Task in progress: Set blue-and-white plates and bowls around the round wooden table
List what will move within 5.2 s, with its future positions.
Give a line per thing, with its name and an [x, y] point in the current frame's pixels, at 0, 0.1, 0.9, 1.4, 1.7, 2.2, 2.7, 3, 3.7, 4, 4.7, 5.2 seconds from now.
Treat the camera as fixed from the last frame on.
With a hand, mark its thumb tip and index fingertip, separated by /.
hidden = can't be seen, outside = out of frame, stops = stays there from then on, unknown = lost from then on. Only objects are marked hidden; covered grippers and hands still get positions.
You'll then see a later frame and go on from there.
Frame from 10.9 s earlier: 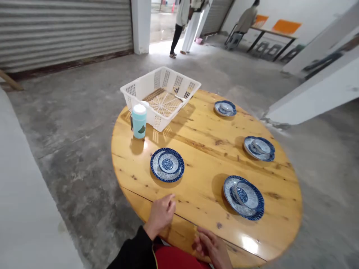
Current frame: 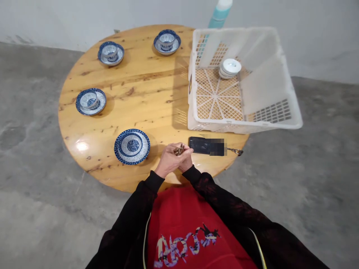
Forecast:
bundle of wooden chopsticks: [179, 150] [179, 149] [183, 154] [183, 153] [182, 154] [164, 155] [143, 163] [149, 161] [150, 174] [179, 154] [241, 55] [212, 105]
pair of wooden chopsticks: hidden hidden hidden hidden hidden [196, 143] [207, 129] [171, 150] [170, 161] [179, 151] hidden hidden
left hand: [193, 150]/[188, 156] [195, 149]/[188, 155] [201, 157]/[190, 162] [193, 158]/[189, 159] [196, 158]/[191, 157] [178, 147]/[182, 150] [151, 155]/[158, 160] [156, 157]/[160, 167] [157, 177]/[155, 169] [189, 157]/[184, 156] [257, 15]/[245, 41] [216, 94]/[214, 85]

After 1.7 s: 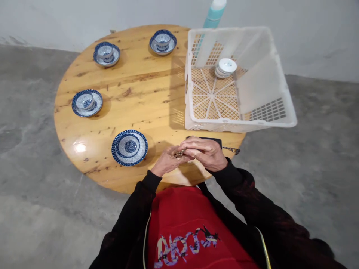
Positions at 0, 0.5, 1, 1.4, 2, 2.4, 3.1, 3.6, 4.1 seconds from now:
bundle of wooden chopsticks: [179, 154] [161, 156] [141, 164] [146, 162] [147, 174] [175, 155] [235, 55] [209, 104] [208, 106]
pair of wooden chopsticks: hidden [192, 143] [202, 129] [167, 150] [167, 162] [175, 152] hidden hidden hidden
left hand: [193, 158]/[188, 157] [174, 147]/[179, 150] [148, 156]/[156, 161] [153, 158]/[157, 168] [154, 177]/[152, 170] [185, 158]/[181, 157] [250, 15]/[239, 41] [211, 94]/[210, 85] [210, 99]/[209, 94]
right hand: [186, 152]/[178, 153] [207, 129]/[199, 132] [221, 114]/[214, 116] [173, 144]/[170, 146] [182, 140]/[182, 142] [176, 136]/[175, 144] [239, 53]/[234, 71] [215, 109]/[216, 108] [216, 110]/[217, 109]

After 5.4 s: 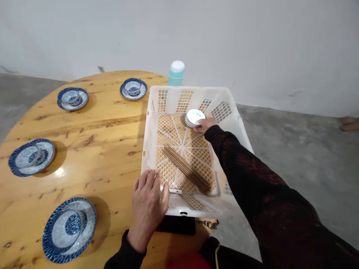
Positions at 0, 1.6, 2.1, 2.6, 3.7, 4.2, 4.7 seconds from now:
stack of small white saucers: [195, 118] [189, 125] outside outside outside outside [69, 156]
left hand: [163, 182]/[163, 176] [180, 133]/[175, 130] outside outside outside outside/[2, 218] [59, 158]/[70, 155]
right hand: [195, 121]/[197, 120] [189, 131]/[188, 120] outside outside outside/[9, 243] outside/[10, 229] [71, 163]/[80, 157]

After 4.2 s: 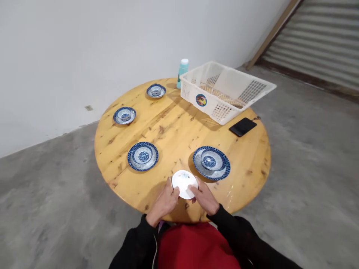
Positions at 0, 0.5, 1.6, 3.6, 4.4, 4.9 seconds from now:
stack of small white saucers: [184, 185] [170, 130] [166, 123] [169, 120] stops
left hand: [177, 186]/[176, 178] [166, 133]/[168, 131] [161, 121]/[160, 122] [182, 193]/[178, 192] [187, 187]/[182, 187] [188, 187]/[183, 187]
right hand: [188, 185]/[186, 180] [174, 132]/[173, 130] [171, 122]/[173, 122] unknown

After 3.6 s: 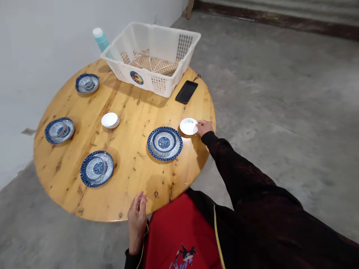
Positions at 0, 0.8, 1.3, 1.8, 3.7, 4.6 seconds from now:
left hand: [143, 197]/[143, 194] [146, 188]/[147, 186] [147, 188]/[147, 187] [147, 189]/[148, 186] [125, 179]/[130, 178] [127, 173]/[130, 179]

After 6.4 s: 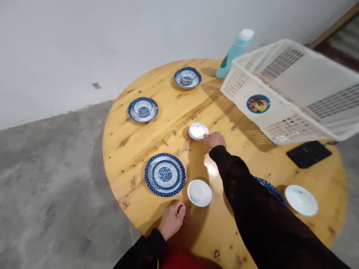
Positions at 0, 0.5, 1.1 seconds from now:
small white saucer: [199, 130] [195, 137] [190, 148]
left hand: [186, 207]/[185, 214] [175, 207]/[176, 215] [167, 187]/[168, 186]

